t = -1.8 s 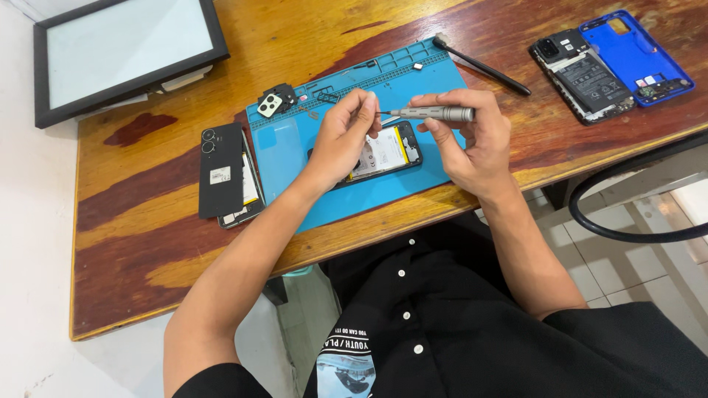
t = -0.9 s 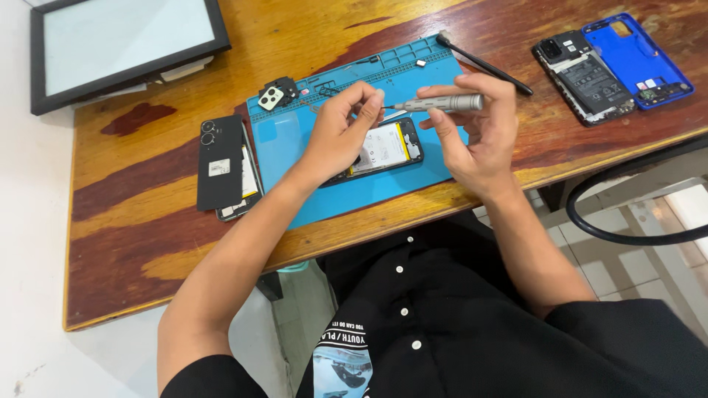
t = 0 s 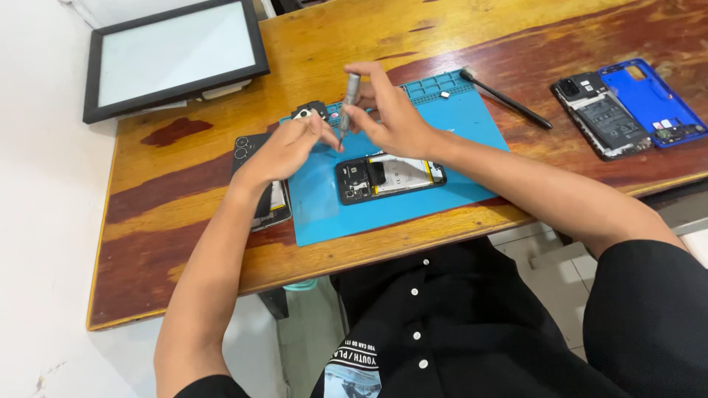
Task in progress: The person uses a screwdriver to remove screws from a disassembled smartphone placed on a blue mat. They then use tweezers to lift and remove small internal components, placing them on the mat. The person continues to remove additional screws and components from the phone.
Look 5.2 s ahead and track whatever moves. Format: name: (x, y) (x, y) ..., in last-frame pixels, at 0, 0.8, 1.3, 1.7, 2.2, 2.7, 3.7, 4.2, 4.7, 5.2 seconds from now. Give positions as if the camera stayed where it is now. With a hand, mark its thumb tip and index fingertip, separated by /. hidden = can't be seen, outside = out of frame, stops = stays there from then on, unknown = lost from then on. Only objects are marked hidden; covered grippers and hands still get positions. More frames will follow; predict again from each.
silver precision screwdriver: (348, 105) (336, 135) (333, 139) (328, 142) (333, 140) (330, 144) (425, 89) (412, 92) (380, 113) (378, 115)
left hand: (317, 112)/(335, 146) (322, 123)/(335, 153) (320, 121)/(333, 148) (313, 110)/(323, 133) (307, 106)/(311, 123) (307, 108)/(309, 122) (311, 118)/(305, 123) (336, 136)/(328, 123) (352, 138)/(347, 123) (334, 114)/(333, 108)
right hand: (346, 112)/(346, 70) (339, 144)/(322, 107) (336, 151)/(320, 121) (335, 161)/(313, 130) (334, 158)/(313, 127) (331, 161)/(311, 132) (421, 112)/(426, 100) (409, 114)/(411, 104) (355, 131)/(362, 137) (354, 132)/(335, 118)

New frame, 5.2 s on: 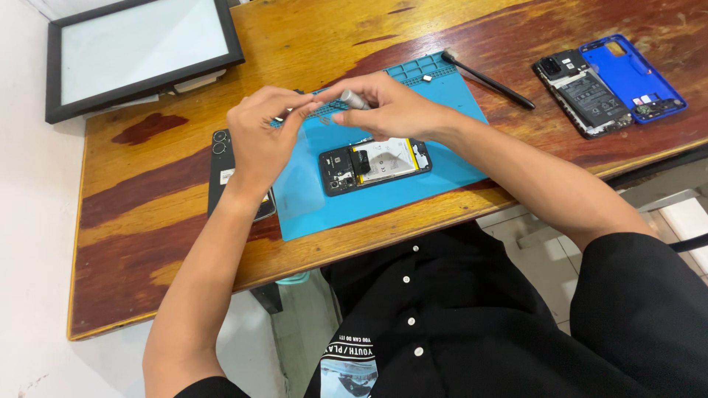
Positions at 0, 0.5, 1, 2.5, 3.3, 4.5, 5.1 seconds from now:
silver precision screwdriver: (358, 103) (355, 86) (333, 95) (330, 96) (331, 95) (344, 82) (349, 93)
left hand: (313, 103)/(311, 97) (284, 79)/(280, 81) (275, 77)/(277, 100) (265, 75)/(280, 101) (271, 76)/(284, 99) (294, 91)/(298, 107) (331, 141)/(327, 134)
right hand: (334, 121)/(314, 107) (341, 98)/(334, 87) (336, 106)/(329, 88) (337, 108)/(333, 85) (337, 106)/(334, 86) (348, 86)/(346, 73) (342, 99)/(342, 84)

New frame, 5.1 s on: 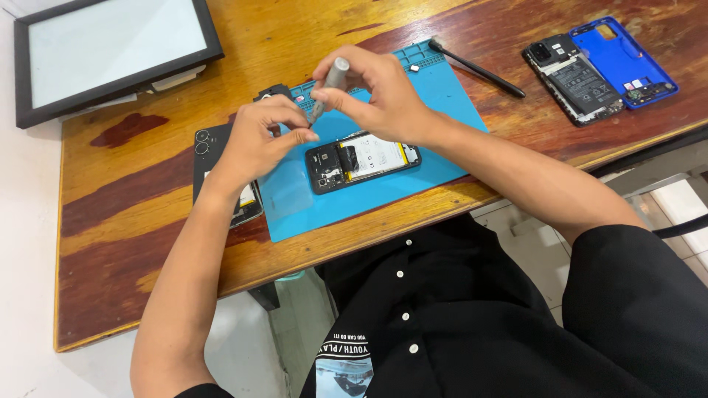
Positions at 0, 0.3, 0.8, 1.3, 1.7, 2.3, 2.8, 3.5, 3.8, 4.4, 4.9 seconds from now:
silver precision screwdriver: (329, 88) (326, 93) (320, 109) (322, 111) (320, 111) (321, 115) (323, 107) (321, 111) (321, 116) (393, 35) (390, 74)
left hand: (314, 138)/(310, 131) (320, 142)/(316, 137) (312, 140)/(320, 146) (320, 146)/(326, 151) (321, 147)/(327, 149) (285, 109)/(311, 96) (284, 110)/(302, 106) (289, 112)/(304, 113) (289, 113)/(306, 116) (297, 119)/(306, 119) (298, 120)/(306, 119)
right hand: (321, 95)/(322, 79) (318, 101)/(326, 56) (315, 117)/(320, 85) (319, 117)/(319, 89) (315, 122)/(316, 96) (321, 124)/(319, 99) (325, 115)/(331, 92) (317, 126)/(324, 96) (323, 124)/(325, 98) (375, 50)/(378, 34) (388, 88)/(382, 82)

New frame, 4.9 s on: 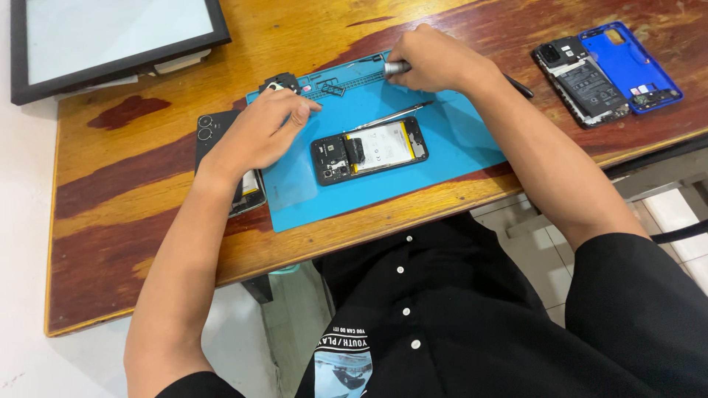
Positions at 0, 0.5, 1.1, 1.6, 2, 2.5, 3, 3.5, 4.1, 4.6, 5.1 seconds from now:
silver precision screwdriver: (399, 67) (400, 66) (356, 100) (368, 87) (357, 96) (335, 69) (328, 75) (330, 74) (355, 85) (352, 123) (346, 137)
left hand: (308, 107)/(314, 108) (308, 110)/(315, 111) (346, 130)/(332, 101) (317, 94)/(306, 92) (289, 70)/(275, 78) (260, 57)/(278, 79) (270, 64)/(282, 83) (271, 63)/(284, 86) (330, 133)/(324, 134) (342, 195)/(345, 172) (339, 176)/(344, 166)
right hand: (397, 81)/(391, 75) (395, 80)/(397, 74) (332, 122)/(336, 125) (336, 101)/(314, 103) (333, 98)/(319, 111) (342, 79)/(335, 59) (334, 85)/(329, 65) (335, 84)/(330, 64) (346, 83)/(348, 80) (346, 129)/(345, 129) (347, 144)/(346, 142)

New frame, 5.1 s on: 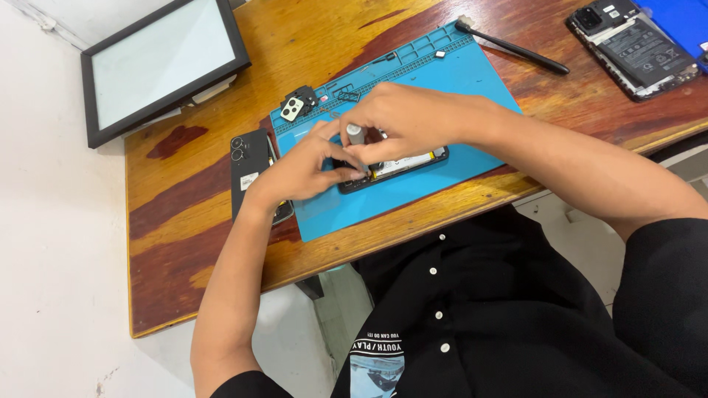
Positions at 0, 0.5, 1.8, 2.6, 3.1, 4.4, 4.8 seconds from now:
silver precision screwdriver: (358, 147) (359, 154) (359, 144) (357, 103) (361, 139) (361, 151) (406, 31)
left hand: (360, 183)/(363, 173) (335, 136)/(335, 126) (332, 145)/(332, 129) stops
right hand: (359, 155)/(359, 151) (359, 174)/(350, 171) (355, 168)/(343, 160) (348, 124)/(338, 117) (349, 147)/(360, 148) (359, 175)/(355, 166) (396, 48)/(418, 51)

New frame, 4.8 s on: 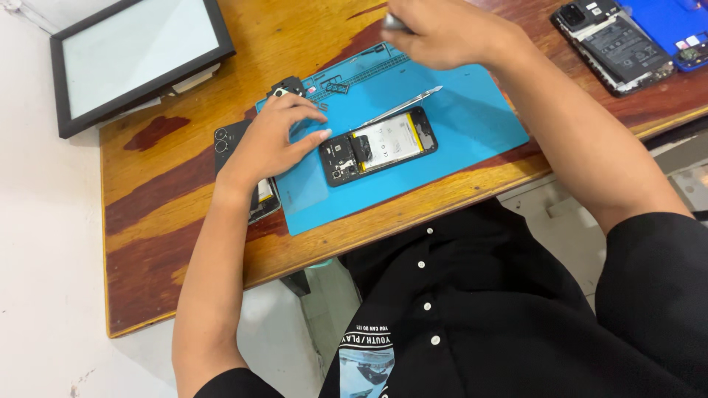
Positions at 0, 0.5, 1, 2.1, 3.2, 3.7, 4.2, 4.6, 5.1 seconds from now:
silver precision screwdriver: (396, 23) (406, 51) (394, 56) (362, 72) (342, 71) (344, 71) (348, 63) (347, 68) (342, 76)
left hand: (323, 138)/(321, 121) (324, 140)/(320, 123) (326, 131)/(322, 113) (309, 102)/(304, 95) (292, 92)/(303, 101) (298, 97)/(308, 106) (290, 95)/(303, 111) (292, 97)/(305, 114) (319, 118)/(319, 121)
right hand: (386, 40)/(407, 44) (408, 67)/(408, 56) (402, 73)/(406, 66) (335, 53)/(337, 80) (330, 85)/(331, 69) (333, 87)/(331, 72) (336, 66)/(339, 65) (335, 74)/(334, 67) (330, 94)/(341, 75)

